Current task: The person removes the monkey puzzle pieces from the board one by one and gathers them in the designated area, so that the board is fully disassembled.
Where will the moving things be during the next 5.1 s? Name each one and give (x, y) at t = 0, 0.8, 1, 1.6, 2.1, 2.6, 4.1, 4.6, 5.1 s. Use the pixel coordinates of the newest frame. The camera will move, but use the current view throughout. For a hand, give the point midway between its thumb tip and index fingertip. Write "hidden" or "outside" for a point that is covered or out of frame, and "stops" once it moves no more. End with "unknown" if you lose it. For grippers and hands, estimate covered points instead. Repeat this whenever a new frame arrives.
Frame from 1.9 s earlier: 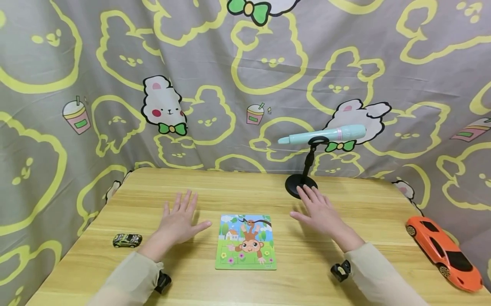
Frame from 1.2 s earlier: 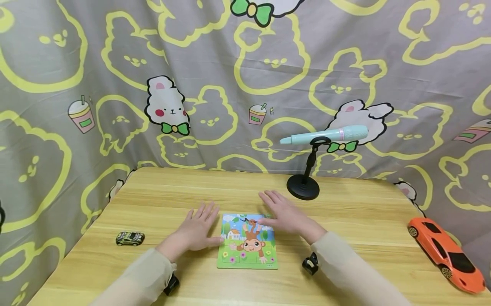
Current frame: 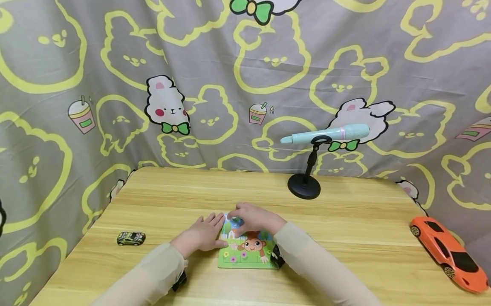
puzzle piece with cloud and green leaves: (234, 221) (233, 220) (233, 220) (232, 219) (249, 217) (285, 215) (299, 219) stops
right hand: (230, 230) (229, 229) (229, 228) (235, 219) (252, 213) (289, 211) (303, 214) (302, 213) (290, 207)

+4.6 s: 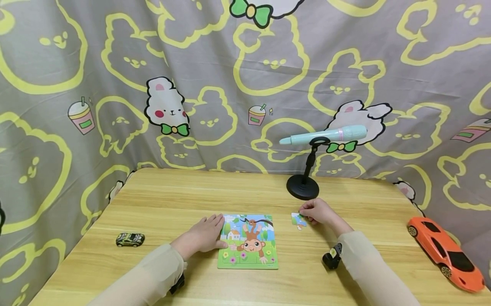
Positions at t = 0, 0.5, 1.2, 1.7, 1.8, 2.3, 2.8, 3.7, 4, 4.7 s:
puzzle piece with branch and monkey tail: (249, 222) (249, 222) (249, 222) (247, 223) (247, 223) (247, 223) (247, 222) (264, 210) (284, 209) (324, 218)
right hand: (301, 214) (289, 207) (250, 219) (242, 226) (242, 226) (241, 228) (242, 225) (271, 208) (290, 207) (329, 213)

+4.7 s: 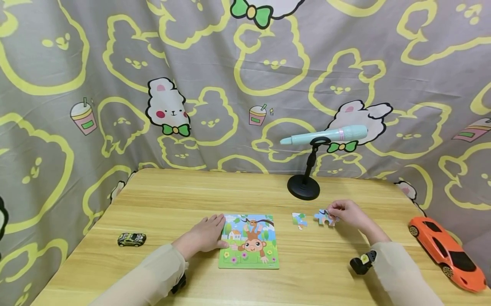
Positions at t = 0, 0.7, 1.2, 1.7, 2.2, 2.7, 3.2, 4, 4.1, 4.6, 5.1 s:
right hand: (330, 213) (333, 216) (332, 214) (313, 208) (285, 216) (264, 228) (259, 235) (261, 234) (260, 233) (260, 224) (272, 216)

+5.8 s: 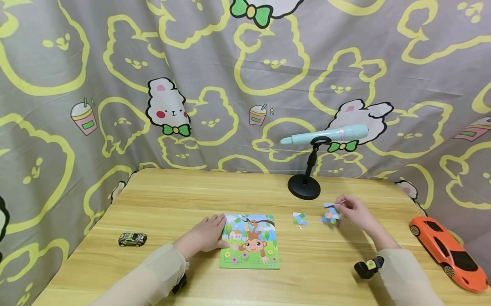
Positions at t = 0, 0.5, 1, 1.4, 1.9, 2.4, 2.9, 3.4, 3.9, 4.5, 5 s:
puzzle piece with branch tip and sky: (331, 211) (358, 220) (364, 222) stops
right hand: (337, 206) (364, 214) (369, 218) (370, 219) (355, 210) (320, 206) (283, 215) (252, 230) (237, 240) stops

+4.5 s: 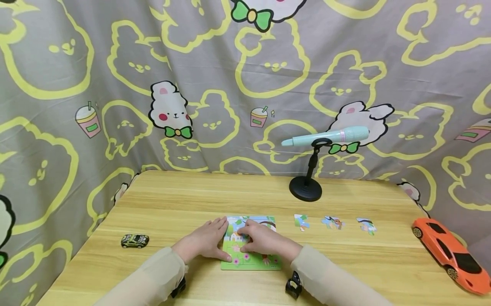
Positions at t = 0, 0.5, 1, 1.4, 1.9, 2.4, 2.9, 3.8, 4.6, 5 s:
puzzle piece with little house: (236, 239) (237, 239) (238, 237) (240, 238) (264, 230) (297, 235) (309, 247) (309, 249) stops
right hand: (238, 244) (239, 244) (241, 236) (244, 232) (270, 228) (301, 231) (313, 243) (311, 244) (275, 232) (258, 239)

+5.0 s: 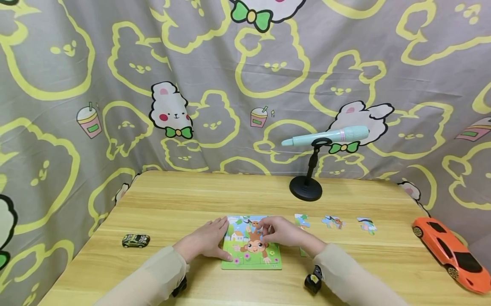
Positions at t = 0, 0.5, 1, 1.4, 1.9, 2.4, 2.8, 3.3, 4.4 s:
puzzle piece with monkey face: (253, 243) (252, 243) (252, 242) (253, 241) (253, 239) (253, 237) (261, 237) (295, 232) (344, 250)
right hand: (258, 238) (251, 237) (251, 238) (251, 239) (252, 233) (254, 229) (267, 228) (300, 226) (350, 246)

